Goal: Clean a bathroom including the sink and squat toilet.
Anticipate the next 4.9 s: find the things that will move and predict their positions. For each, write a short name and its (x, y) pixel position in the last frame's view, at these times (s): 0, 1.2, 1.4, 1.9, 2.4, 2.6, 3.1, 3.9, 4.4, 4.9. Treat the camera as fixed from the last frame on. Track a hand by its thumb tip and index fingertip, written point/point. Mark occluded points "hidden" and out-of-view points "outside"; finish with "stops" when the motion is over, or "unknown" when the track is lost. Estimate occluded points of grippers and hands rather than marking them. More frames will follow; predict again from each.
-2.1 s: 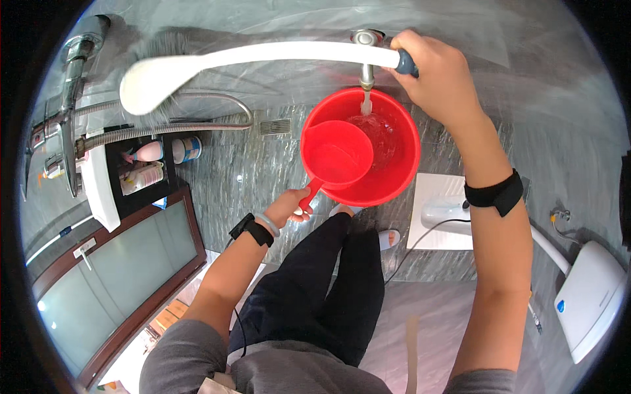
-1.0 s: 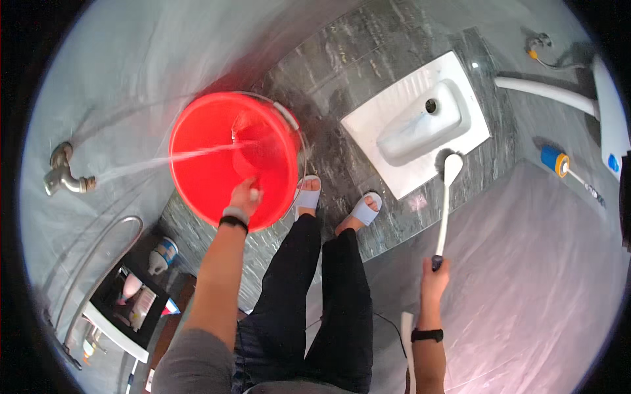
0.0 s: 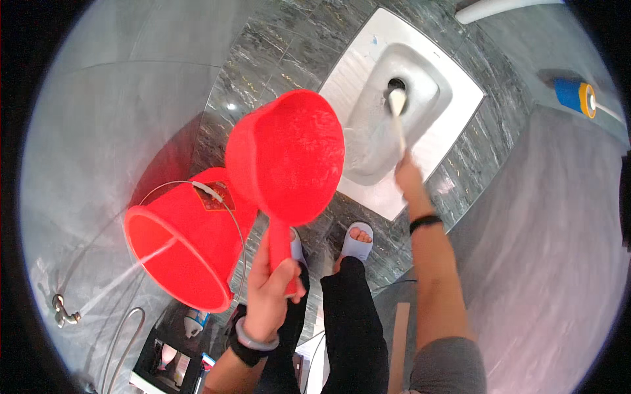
red plastic water dipper: (286, 161) (303, 168) (305, 179) (276, 201) (290, 210) (305, 208) (285, 213) (275, 208) (277, 202) (287, 201)
long white brush with gray grip: (399, 128) (372, 195) (451, 106) (440, 197) (406, 220) (485, 125) (436, 88) (369, 130) (415, 100) (432, 89)
left hand: (291, 262)/(275, 230) (317, 253)/(298, 226) (320, 263)/(305, 236) (290, 275)/(282, 253) (292, 282)/(289, 262) (292, 282)/(289, 263) (286, 279)/(285, 264) (280, 269)/(283, 257) (277, 268)/(279, 252) (288, 267)/(289, 251)
right hand: (399, 159)/(407, 145) (394, 210)/(394, 194) (458, 154)/(461, 138) (433, 245)/(445, 225) (403, 252)/(419, 233) (449, 164)/(462, 152) (422, 118)/(433, 108) (376, 141)/(371, 146) (428, 120)/(431, 116) (443, 114)/(449, 113)

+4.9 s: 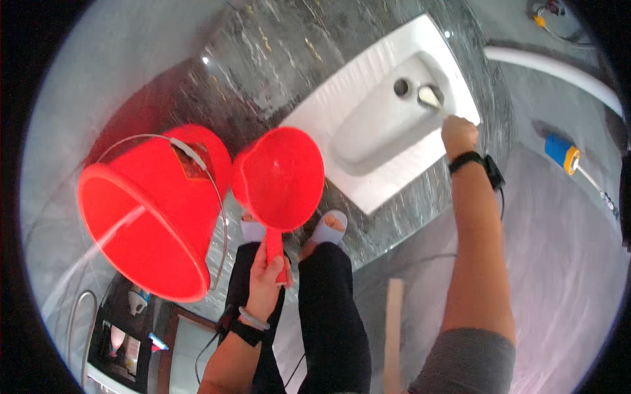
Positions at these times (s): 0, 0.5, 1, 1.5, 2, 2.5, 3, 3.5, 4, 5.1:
red plastic water dipper: (278, 181) (275, 185) (273, 185) (268, 182) (265, 175) (264, 182) (260, 195) (251, 194) (255, 191) (278, 182)
long white brush with gray grip: (438, 105) (382, 110) (404, 82) (340, 178) (362, 180) (380, 173) (315, 196) (342, 220) (324, 186) (421, 179)
left hand: (275, 256)/(271, 237) (278, 257)/(274, 238) (273, 258)/(269, 238) (272, 254)/(269, 238) (268, 246)/(267, 233) (266, 254)/(267, 242) (264, 260)/(265, 246) (261, 260)/(263, 249) (262, 256)/(266, 247) (270, 251)/(271, 239)
right hand: (442, 131)/(445, 131) (393, 128)/(387, 140) (426, 97)/(420, 99) (360, 195)/(350, 202) (378, 210)/(378, 198) (400, 195)/(397, 188) (336, 243)/(344, 219) (339, 266)/(350, 246) (341, 232)/(350, 210) (399, 221)/(414, 206)

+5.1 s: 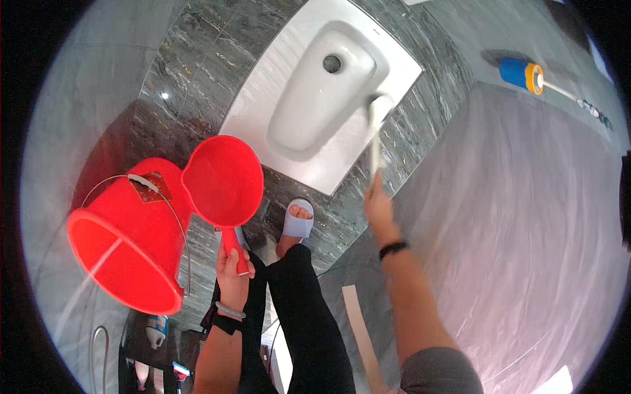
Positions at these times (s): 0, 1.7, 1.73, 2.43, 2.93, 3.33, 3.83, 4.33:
red plastic water dipper: (223, 184) (398, 221) (402, 220) (129, 249) (165, 212) (118, 320) (171, 225) (115, 220)
long white brush with gray grip: (376, 143) (348, 218) (346, 220) (295, 231) (314, 240) (269, 250) (300, 238) (284, 97)
left hand: (230, 249)/(231, 238) (332, 269)/(345, 244) (332, 268)/(347, 243) (148, 302)/(125, 286) (167, 241)/(171, 241) (148, 373)/(150, 360) (213, 302)/(205, 273) (143, 303)/(156, 288)
right hand: (364, 191)/(377, 173) (348, 230)/(348, 220) (348, 232)/(346, 221) (298, 258)/(306, 241) (317, 269)/(323, 253) (288, 294)/(289, 269) (315, 280)/(310, 259) (291, 136)/(298, 115)

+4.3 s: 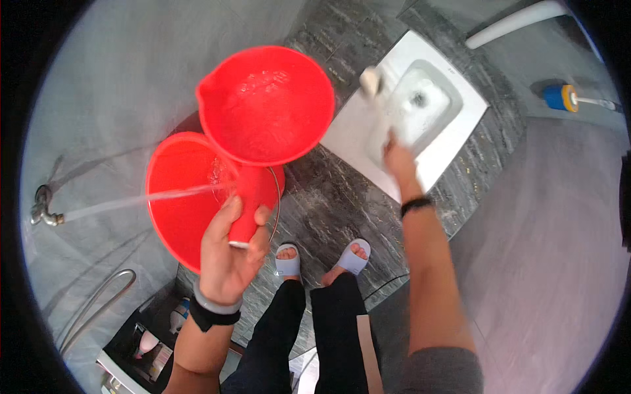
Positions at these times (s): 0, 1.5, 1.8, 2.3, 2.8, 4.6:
red plastic water dipper: (265, 110) (386, 136) (305, 97) (311, 112) (301, 118) (296, 138)
long white brush with gray grip: (383, 113) (396, 204) (396, 145) (429, 112) (372, 165) (386, 151)
left hand: (239, 199)/(260, 195) (349, 197)/(345, 161) (283, 180)/(267, 147) (275, 188)/(262, 157) (272, 190)/(259, 160) (270, 200)/(254, 172)
right hand: (386, 145)/(392, 131) (403, 225)/(398, 214) (394, 169)/(397, 163) (432, 131)/(436, 129) (373, 184)/(374, 182) (401, 170)/(394, 185)

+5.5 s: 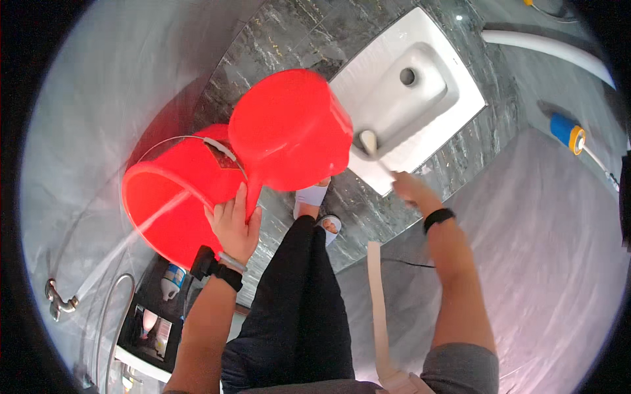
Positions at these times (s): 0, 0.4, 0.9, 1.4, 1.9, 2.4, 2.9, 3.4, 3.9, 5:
red plastic water dipper: (289, 131) (287, 132) (286, 127) (291, 125) (188, 172) (213, 185) (201, 210) (253, 342) (557, 362) (159, 250)
long white brush with gray grip: (383, 164) (379, 164) (358, 166) (441, 174) (422, 227) (373, 255) (358, 273) (371, 286) (459, 300) (599, 220)
left hand: (264, 207)/(248, 181) (264, 207)/(248, 181) (259, 207)/(243, 182) (259, 203)/(243, 178) (216, 274)/(190, 247) (219, 218)/(208, 208) (197, 243)/(199, 241) (263, 354)/(261, 340) (384, 376)/(415, 393) (191, 330)/(172, 294)
right hand: (402, 179)/(399, 172) (406, 176)/(403, 169) (360, 192)/(363, 184) (421, 205)/(433, 192) (408, 261)/(419, 244) (364, 289)/(379, 271) (355, 313)/(361, 292) (375, 321)/(369, 309) (452, 325)/(447, 308) (614, 238)/(602, 212)

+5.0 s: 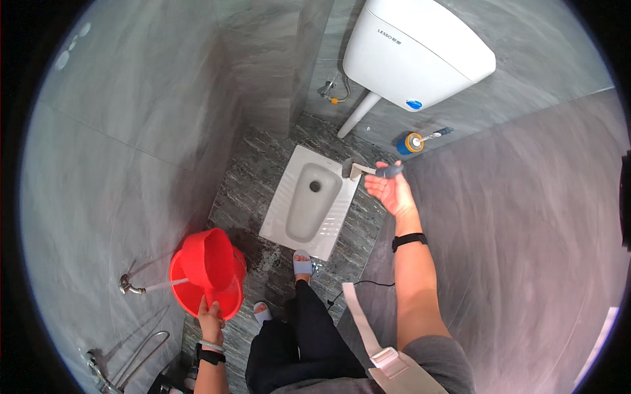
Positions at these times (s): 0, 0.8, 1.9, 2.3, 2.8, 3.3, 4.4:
red plastic water dipper: (207, 260) (228, 257) (231, 257) (236, 258) (232, 258) (240, 251) (271, 222)
long white brush with gray grip: (370, 170) (341, 75) (320, 73) stops
toilet brush in blue and yellow holder: (417, 141) (417, 141) (419, 141) (425, 137) (417, 152) (425, 156) (422, 144)
left hand: (216, 302)/(207, 293) (239, 298)/(232, 289) (242, 296)/(232, 291) (242, 295)/(233, 290) (241, 296)/(232, 290) (246, 289)/(238, 282) (278, 261)/(270, 256)
right hand: (398, 162)/(378, 165) (344, 60)/(343, 67) (445, 138)/(447, 134) (454, 128)/(457, 128) (444, 147)/(447, 148) (459, 170)/(460, 167) (456, 140)/(458, 138)

